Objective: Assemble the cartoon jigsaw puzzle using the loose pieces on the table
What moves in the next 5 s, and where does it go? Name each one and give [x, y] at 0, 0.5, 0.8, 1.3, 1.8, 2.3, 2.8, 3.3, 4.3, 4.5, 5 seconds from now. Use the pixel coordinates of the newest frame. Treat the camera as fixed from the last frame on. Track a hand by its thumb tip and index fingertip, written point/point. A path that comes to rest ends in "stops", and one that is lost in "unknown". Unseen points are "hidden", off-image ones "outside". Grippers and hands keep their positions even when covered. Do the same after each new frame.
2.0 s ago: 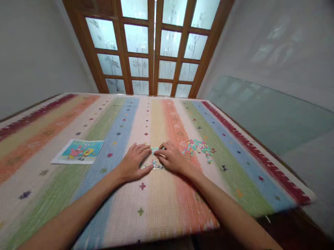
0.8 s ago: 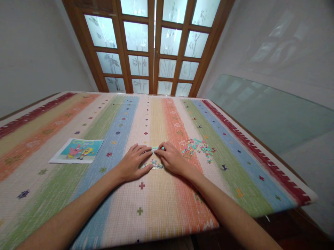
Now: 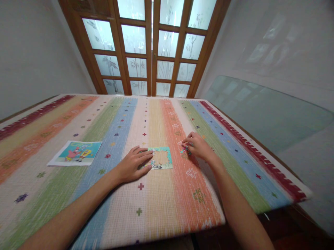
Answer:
small teal jigsaw piece: hidden hidden [188, 146] [188, 146] [172, 150] [160, 153] [157, 154] stops
right hand: [185, 144]/[181, 145] [189, 146]/[185, 147] [190, 147]/[187, 146] [189, 148]/[187, 147] [174, 149]/[173, 150] [162, 156]/[159, 156] [159, 156]/[156, 156] [157, 156]/[157, 157] [157, 155]/[154, 153] [157, 155]/[154, 153] [158, 157]/[153, 158]

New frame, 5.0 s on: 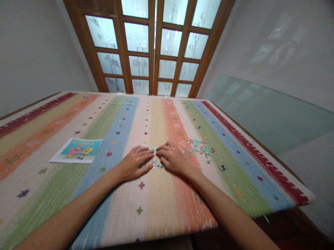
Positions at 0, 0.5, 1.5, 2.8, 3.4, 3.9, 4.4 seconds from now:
small multicolored jigsaw piece: hidden hidden hidden [204, 155] [169, 151] [155, 154] [154, 155]
right hand: [159, 156]/[154, 157] [160, 154]/[154, 154] [208, 141]/[201, 143] [203, 159]/[208, 155] [170, 154]/[167, 153] [154, 158]/[155, 154] [159, 154]/[154, 157]

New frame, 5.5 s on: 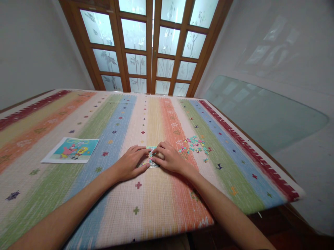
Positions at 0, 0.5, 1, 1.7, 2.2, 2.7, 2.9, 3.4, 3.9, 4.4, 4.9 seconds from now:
left hand: [149, 164]/[152, 154] [149, 164]/[152, 154] [150, 164]/[153, 156] [150, 165]/[153, 158] [151, 165]/[153, 160] [151, 165]/[153, 160] [151, 165]/[154, 159] [150, 165]/[154, 158] [151, 165]/[153, 161] [151, 165]/[152, 160] [150, 165]/[154, 157]
right hand: [152, 159]/[153, 156] [152, 157]/[151, 156] [153, 157]/[149, 156] [154, 155]/[150, 157] [154, 156]/[150, 158] [155, 157]/[150, 158] [155, 157]/[150, 158] [156, 157]/[151, 158] [154, 155]/[151, 157] [157, 158]/[150, 162] [165, 151]/[157, 155]

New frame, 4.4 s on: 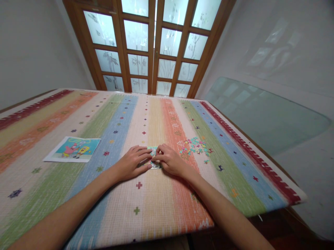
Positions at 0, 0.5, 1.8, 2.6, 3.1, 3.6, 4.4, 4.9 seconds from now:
right hand: [158, 159]/[151, 163] [165, 152]/[158, 155] [205, 144]/[205, 145] [207, 146]/[208, 148] [210, 148]/[212, 150] [201, 153]/[200, 150] [197, 156]/[199, 155] [203, 145]/[202, 146]

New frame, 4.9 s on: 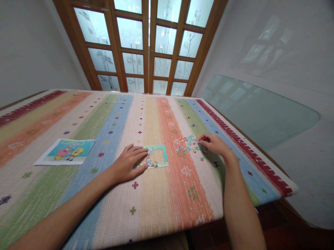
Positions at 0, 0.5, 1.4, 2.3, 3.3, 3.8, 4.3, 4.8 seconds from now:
right hand: [199, 143]/[198, 144] [210, 143]/[203, 143] [203, 147]/[203, 147] [185, 147]/[187, 148] [201, 138]/[194, 137] [210, 140]/[205, 140] stops

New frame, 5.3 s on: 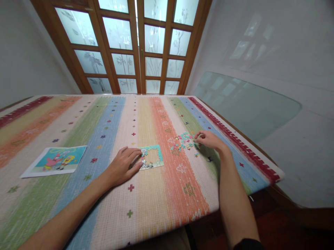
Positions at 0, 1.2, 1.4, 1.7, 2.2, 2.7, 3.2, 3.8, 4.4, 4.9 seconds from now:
small colorful jigsaw piece: [195, 140] [195, 150] [195, 150] [194, 150] [156, 155] [146, 157] [147, 160] stops
left hand: [141, 163]/[143, 157] [141, 160]/[143, 158] [141, 160]/[143, 158] [142, 159]/[143, 158] [142, 159]/[144, 158] [142, 162]/[145, 157] [143, 163]/[144, 158] [143, 162]/[145, 158] [139, 155]/[140, 150] [141, 164]/[145, 164]
right hand: [196, 141]/[195, 141] [197, 156]/[196, 153] [196, 156]/[197, 153] [195, 156]/[197, 153] [158, 156]/[155, 159] [149, 160]/[144, 158] [149, 163]/[149, 162] [148, 163]/[149, 164] [148, 163]/[148, 164] [150, 160]/[146, 163]

